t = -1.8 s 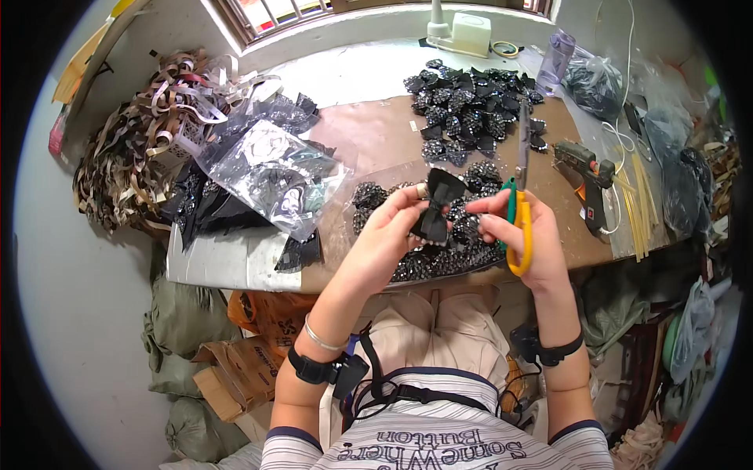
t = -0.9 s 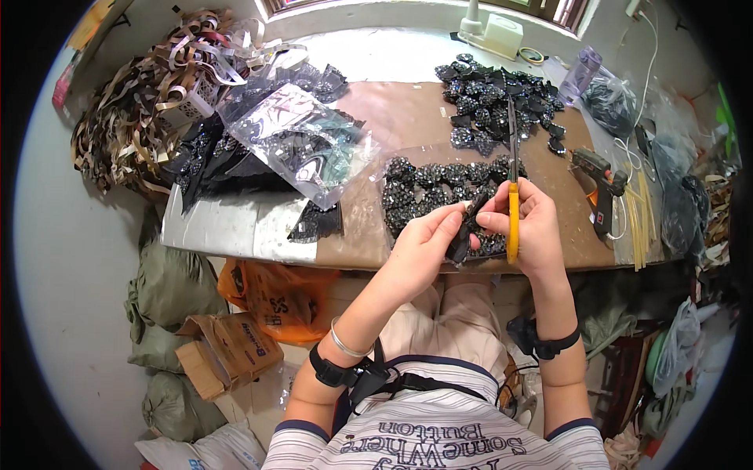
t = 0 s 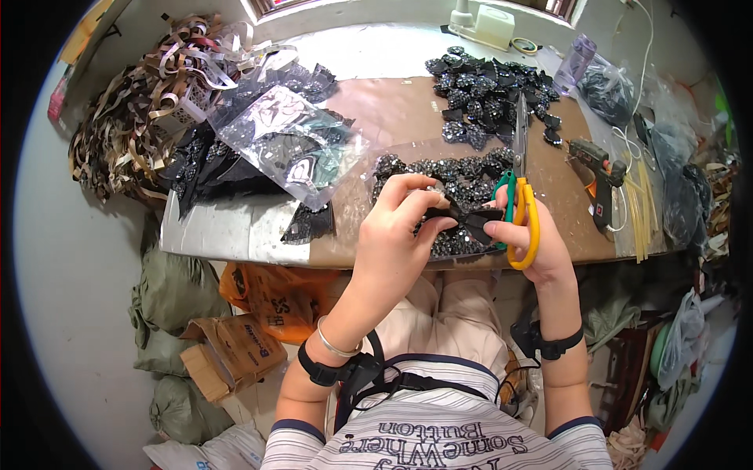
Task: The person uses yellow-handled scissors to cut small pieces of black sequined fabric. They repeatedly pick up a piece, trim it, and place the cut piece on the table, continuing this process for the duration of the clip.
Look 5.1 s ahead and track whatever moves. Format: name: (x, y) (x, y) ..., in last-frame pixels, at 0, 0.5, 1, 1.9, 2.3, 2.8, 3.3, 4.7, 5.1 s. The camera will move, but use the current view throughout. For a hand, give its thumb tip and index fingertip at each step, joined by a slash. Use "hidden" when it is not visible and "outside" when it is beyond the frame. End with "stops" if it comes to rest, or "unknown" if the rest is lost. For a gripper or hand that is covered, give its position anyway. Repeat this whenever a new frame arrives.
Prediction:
yellow and green handled scissors: (520, 182) (530, 198) (541, 209) (555, 214) (499, 254) (503, 245) (501, 236) (521, 245) (541, 228)
black sequined bow: (461, 220) (483, 225) (492, 230) (454, 186) (452, 185) (449, 190) (443, 189) (464, 169) (449, 134)
left hand: (443, 221)/(441, 200) (458, 224)/(461, 204) (472, 233)/(457, 223) (437, 193)/(421, 203) (439, 204)/(426, 216) (438, 204)/(424, 218) (438, 205)/(426, 216) (457, 154)/(445, 160) (476, 87)/(469, 90)
right hand: (489, 228)/(499, 201) (496, 232)/(504, 210) (498, 244)/(514, 219) (524, 237)/(531, 240) (500, 276)/(519, 270) (505, 270)/(521, 254) (502, 256)/(522, 245) (514, 269)/(518, 289) (535, 249)/(535, 270)

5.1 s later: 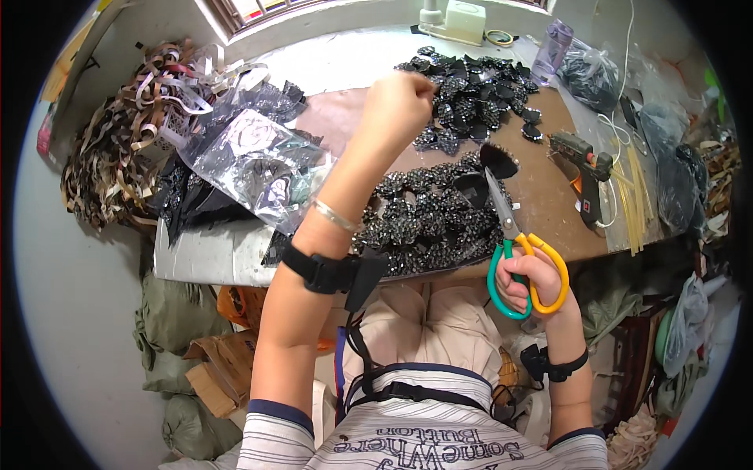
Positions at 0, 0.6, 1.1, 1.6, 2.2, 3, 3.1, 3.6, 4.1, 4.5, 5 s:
yellow and green handled scissors: (515, 239) (535, 248) (537, 239) (554, 238) (540, 228) (535, 221) (534, 214) (530, 217) (532, 216) (518, 209) (527, 195)
black sequined bow: (405, 146) (367, 100) stops
black sequined bow: hidden hidden (458, 178) (466, 178) (485, 237) (472, 248) (471, 244) (472, 251) (465, 245) (461, 249) (453, 229)
left hand: (436, 92)/(431, 95) (455, 156)/(456, 141) (445, 192)/(440, 183) (466, 189)/(460, 178) (467, 251)/(463, 244) (445, 252)/(439, 244) (446, 250)/(438, 241) (468, 262)/(472, 228) (460, 255)/(465, 230) (445, 245)/(451, 231) (440, 237)/(446, 219)
right hand: (509, 261)/(511, 283) (533, 276)/(524, 294) (523, 261)/(508, 264) (521, 254)/(515, 240) (513, 243)/(509, 223) (506, 240)/(502, 226) (502, 236)/(499, 219) (494, 247)/(494, 228) (486, 246)/(501, 225) (482, 244)/(496, 223) (488, 222)/(500, 208)

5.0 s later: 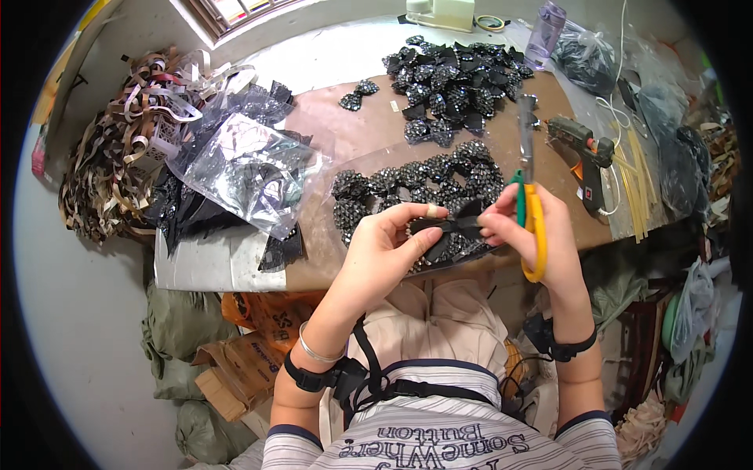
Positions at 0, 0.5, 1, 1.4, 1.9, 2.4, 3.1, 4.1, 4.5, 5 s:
yellow and green handled scissors: (527, 188) (495, 257) (492, 258) (493, 259) (497, 262) (491, 276) (497, 271) (532, 268) (538, 263) (511, 220)
black sequined bow: (451, 227) (428, 204) (430, 215) (433, 217) (437, 216) (432, 206) (443, 222) hidden hidden hidden
black sequined bow: hidden hidden hidden hidden hidden hidden hidden (445, 167) (443, 179) (417, 242)
left hand: (437, 235)/(443, 216) (417, 224)/(412, 198) (418, 235)/(415, 207) (417, 233)/(419, 207) (422, 230)/(421, 204) (407, 214)/(418, 195) (408, 231)/(426, 213) (428, 177)/(448, 166) (429, 190)/(444, 175) (406, 259)/(412, 270)
right hand: (487, 219)/(500, 203) (500, 281)/(519, 272) (498, 282)/(514, 266) (493, 278)/(514, 273) (490, 286)/(506, 279) (489, 308)/(502, 311) (493, 304)/(510, 313) (519, 296)/(525, 306) (520, 289)/(512, 292) (471, 241)/(465, 228)

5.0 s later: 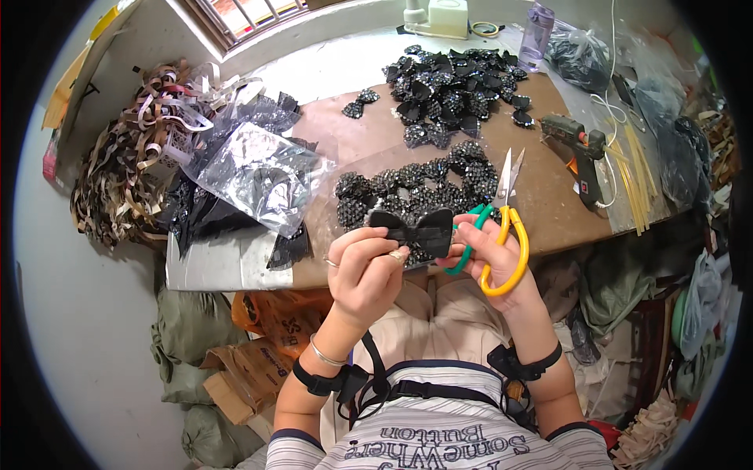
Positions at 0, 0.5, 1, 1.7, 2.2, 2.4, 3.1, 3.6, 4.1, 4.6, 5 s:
yellow and green handled scissors: (501, 210) (503, 218) (514, 205) (483, 253) (483, 252) (484, 255) (488, 246) (480, 266) (487, 262) (488, 259) (518, 220)
black sequined bow: (411, 233) (428, 249) (436, 238) (408, 209) (409, 215) (417, 219) (422, 220) (415, 210) (424, 216) (432, 209) (414, 81)
left hand: (401, 249)/(405, 258) (406, 257)/(395, 249) (413, 246)/(399, 242) (395, 225)/(378, 229) (404, 228)/(392, 203) (394, 229)/(402, 212) (395, 223)/(406, 207) (396, 215)/(395, 190) (394, 221)/(402, 203) (395, 209)/(423, 202) (414, 91)/(401, 84)
right hand: (463, 231)/(458, 221) (452, 254)/(456, 226) (467, 235)/(473, 217) (487, 276)/(501, 259) (489, 278)/(502, 257) (491, 278)/(503, 259) (492, 265)/(510, 256) (484, 300)/(498, 309) (486, 296)/(499, 308) (481, 285)/(505, 294) (512, 257)/(509, 271)

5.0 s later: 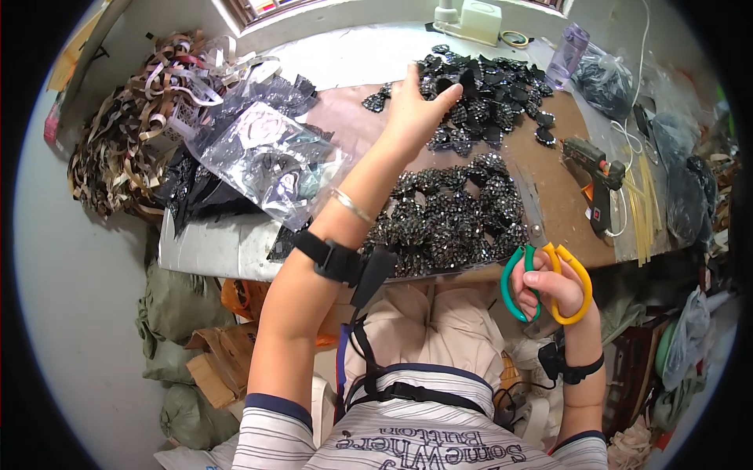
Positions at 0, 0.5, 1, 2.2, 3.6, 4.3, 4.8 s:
yellow and green handled scissors: (539, 244) (534, 272) (506, 271) (502, 282) (509, 300) (511, 298) (520, 272)
black sequined bow: hidden (449, 177) (452, 222) (446, 239) (440, 241) (451, 250) (460, 214)
left hand: (449, 95)/(435, 86) (428, 174)/(433, 163) (431, 205)/(453, 230) (427, 226)/(447, 249) (422, 228)/(448, 245) (434, 239)/(459, 255) (446, 196)/(464, 217)
right hand: (528, 280)/(522, 293) (515, 301)/(511, 311) (508, 298)/(525, 287) (498, 307)/(508, 306) (503, 334)/(517, 334) (510, 333)/(521, 341) (519, 305)/(534, 318)

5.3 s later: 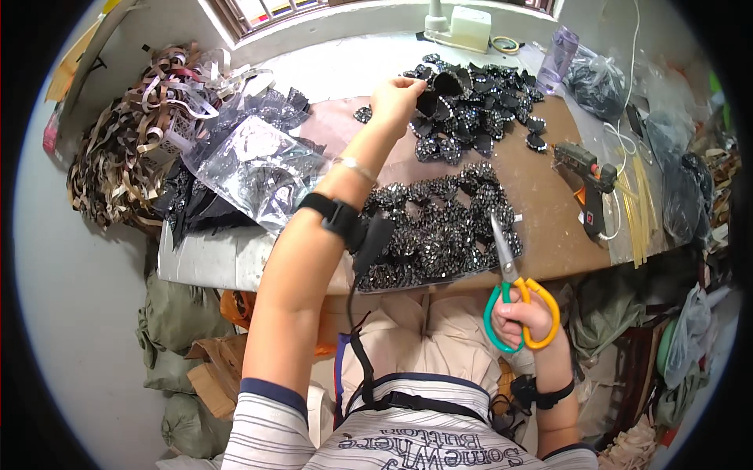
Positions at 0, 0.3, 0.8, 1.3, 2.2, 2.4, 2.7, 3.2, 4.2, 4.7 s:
yellow and green handled scissors: (513, 280) (514, 299) (535, 293) (528, 294) (496, 240) (487, 237) (477, 232) (485, 244) (501, 243) (501, 293)
black sequined bow: (438, 93) (449, 82) hidden hidden hidden hidden hidden hidden hidden hidden
black sequined bow: hidden (478, 180) (486, 182) (456, 204) (452, 256) (452, 268) (449, 268) (450, 262) (459, 285) (424, 262)
left hand: (421, 80)/(417, 83) (446, 87)/(447, 84) (482, 189)/(484, 172) (447, 196)/(446, 200) (433, 275)/(440, 250) (435, 282)/(440, 257) (435, 288)/(436, 257) (444, 290)/(439, 255) (444, 297)/(456, 278) (400, 277)/(414, 255)
right hand: (501, 310)/(514, 318) (500, 328)/(507, 341) (518, 321)/(518, 330) (509, 311)/(504, 313) (466, 260)/(471, 250) (459, 259)/(462, 259) (450, 254)/(456, 258) (449, 264)/(456, 252) (471, 272)/(486, 272) (491, 311)/(508, 294)

